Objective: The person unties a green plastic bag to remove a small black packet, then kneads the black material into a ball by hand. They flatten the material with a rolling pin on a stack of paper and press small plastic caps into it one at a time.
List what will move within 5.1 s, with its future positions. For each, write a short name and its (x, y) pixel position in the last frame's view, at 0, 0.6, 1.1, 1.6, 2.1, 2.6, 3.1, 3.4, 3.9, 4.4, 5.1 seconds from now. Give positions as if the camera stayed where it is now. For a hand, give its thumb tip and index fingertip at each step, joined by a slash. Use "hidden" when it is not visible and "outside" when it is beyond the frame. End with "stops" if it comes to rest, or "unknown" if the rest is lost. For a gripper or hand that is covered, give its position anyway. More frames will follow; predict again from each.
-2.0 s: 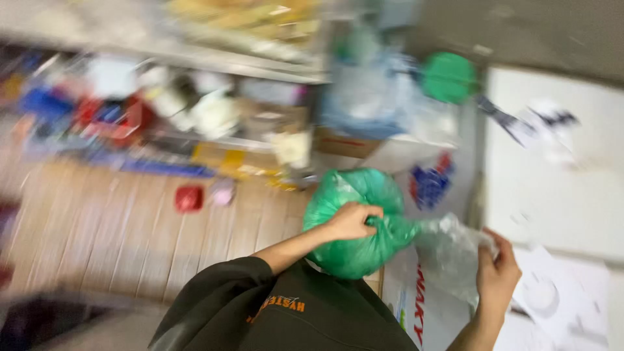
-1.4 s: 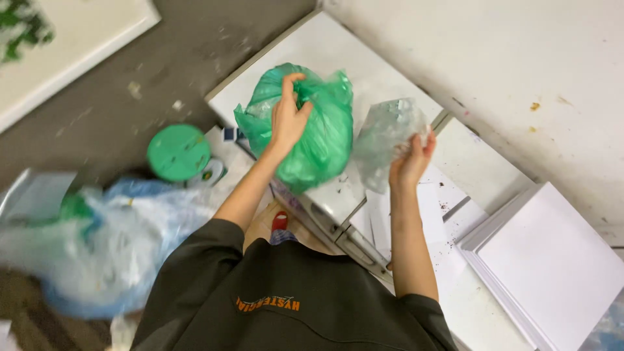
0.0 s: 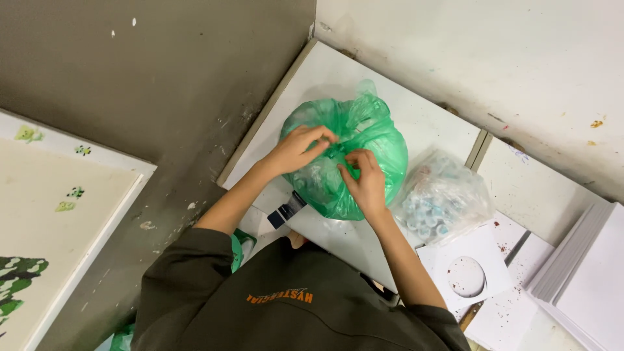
green plastic bag: (343, 158) (342, 161) (344, 164) (348, 169) (350, 169) (346, 158) (351, 153) (362, 153) (360, 140) stops
clear bag of colorful packets: hidden hidden hidden hidden hidden (306, 146) (312, 152) (319, 163) (302, 137) (311, 165) (295, 154)
left hand: (327, 150)/(333, 143) (342, 153)/(351, 140) (343, 151)/(343, 147) (340, 150)/(341, 143) (346, 113)/(341, 122) (250, 98)/(245, 71) (311, 185)/(308, 152) (285, 178)/(278, 163) (274, 145)/(264, 114) (287, 202)/(309, 160) (277, 194)/(275, 174)
right hand: (340, 167)/(349, 160) (348, 156)/(355, 151) (350, 160)/(353, 156) (350, 162)/(355, 154) (339, 161)/(346, 158) (431, 183)/(442, 170) (338, 182)/(341, 146) (378, 176)/(393, 161) (317, 196)/(320, 187) (323, 200)/(324, 180) (300, 178)/(298, 150)

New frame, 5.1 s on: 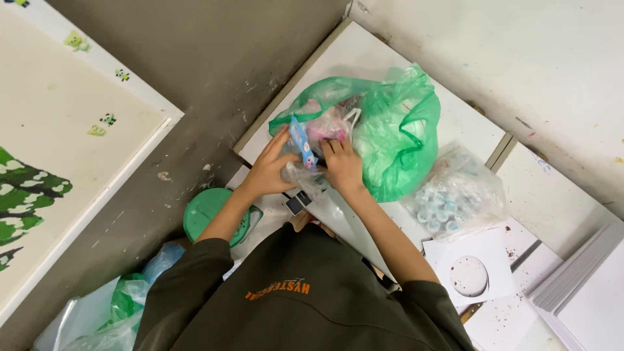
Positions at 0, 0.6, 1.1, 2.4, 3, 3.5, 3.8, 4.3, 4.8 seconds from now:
green plastic bag: (380, 132) (363, 134) (361, 132) (309, 99) stops
clear bag of colorful packets: (317, 144) (329, 137) (333, 147) (269, 98) stops
lump of black fondant: hidden (408, 146) (421, 160) outside outside outside outside outside outside
small clear plastic wrapper: hidden (409, 144) (422, 159) outside outside outside outside outside outside
left hand: (296, 183)/(297, 163) (356, 153)/(348, 127) (359, 144)/(371, 95) outside outside outside outside outside outside
right hand: (320, 168)/(321, 141) (389, 161)/(423, 121) (417, 168)/(437, 137) outside outside outside outside outside outside

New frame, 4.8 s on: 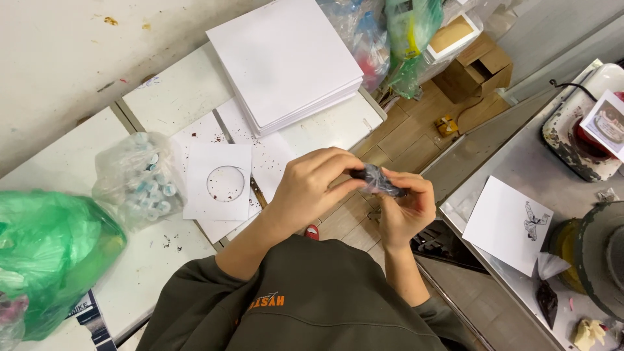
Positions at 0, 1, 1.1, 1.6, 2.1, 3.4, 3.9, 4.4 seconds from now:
lump of black fondant: (375, 179) (380, 210) (382, 207) (349, 195) (256, 146) (313, 85) (332, 86) (356, 88)
small clear plastic wrapper: (378, 181) (385, 207) (387, 206) (361, 194) (308, 167) (297, 133) stops
left hand: (361, 183)/(360, 168) (365, 215)/(385, 199) (366, 216)/(387, 200) (334, 201)/(355, 188) (248, 147)/(262, 149) (290, 63)/(287, 22) (343, 79)/(317, 15) (341, 95)/(334, 6)
right hand: (377, 183)/(397, 180) (389, 209)/(411, 216) (389, 204)/(413, 219) (356, 185)/(371, 183) (306, 160)/(308, 153) (326, 70)/(314, 46) (363, 100)/(344, 66) (419, 102)/(370, 51)

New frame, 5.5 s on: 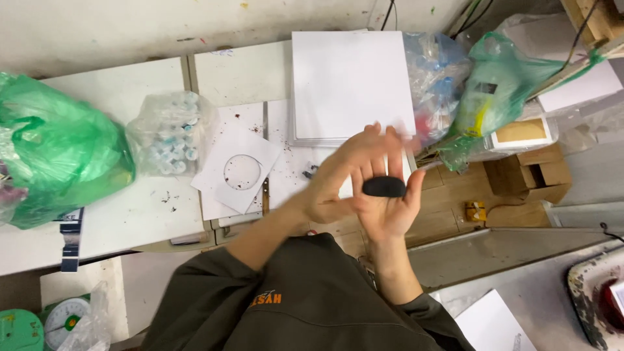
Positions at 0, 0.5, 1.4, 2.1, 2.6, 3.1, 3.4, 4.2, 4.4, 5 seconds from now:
lump of black fondant: (384, 187) (378, 189) (423, 286) outside outside outside outside outside outside outside
left hand: (381, 198)/(384, 130) (389, 206)/(394, 163) (409, 293)/(488, 247) outside outside outside outside outside outside outside
right hand: (430, 168)/(389, 128) (408, 157)/(367, 129) (490, 347)/(525, 270) outside outside outside outside outside outside outside

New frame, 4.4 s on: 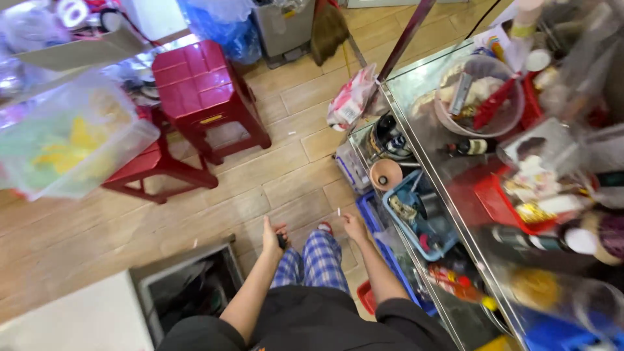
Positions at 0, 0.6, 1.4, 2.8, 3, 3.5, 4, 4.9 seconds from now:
lump of black fondant: (282, 241) (263, 145) (302, 165) outside outside hidden hidden outside
white rolling pin: hidden hidden (280, 230) outside outside outside stops
left hand: (264, 215)/(285, 223) (259, 127)/(270, 129) (306, 165)/(327, 142) outside outside outside outside outside
right hand: (340, 213)/(341, 207) (349, 125)/(365, 124) (271, 256)/(283, 256) outside outside outside outside outside

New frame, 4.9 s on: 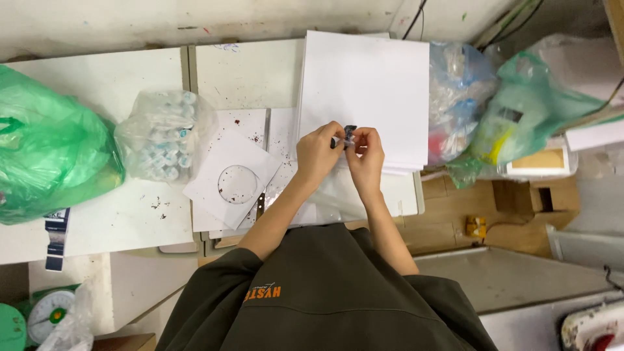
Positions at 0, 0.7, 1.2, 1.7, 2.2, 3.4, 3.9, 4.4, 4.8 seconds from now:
lump of black fondant: (334, 142) hidden hidden (364, 139) (358, 146) (355, 153) (347, 144) (376, 146) hidden
small clear plastic wrapper: (350, 137) (428, 121) (428, 126) (411, 151) (407, 143) (408, 151) (365, 189) (365, 189) hidden
left hand: (341, 140)/(339, 136) (388, 127)/(386, 129) (392, 123)/(396, 115) (389, 136)/(385, 133) (376, 134)/(381, 134) (360, 165)/(371, 141) (343, 157)/(345, 144) (369, 161)/(379, 143) (393, 141)/(400, 104)
right hand: (351, 144)/(355, 134) (402, 126)/(406, 121) (398, 133)/(401, 125) (406, 142)/(401, 147) (410, 130)/(402, 132) (437, 135)/(424, 144) (366, 185)/(365, 173) (411, 155)/(390, 137) (392, 159)/(380, 129)

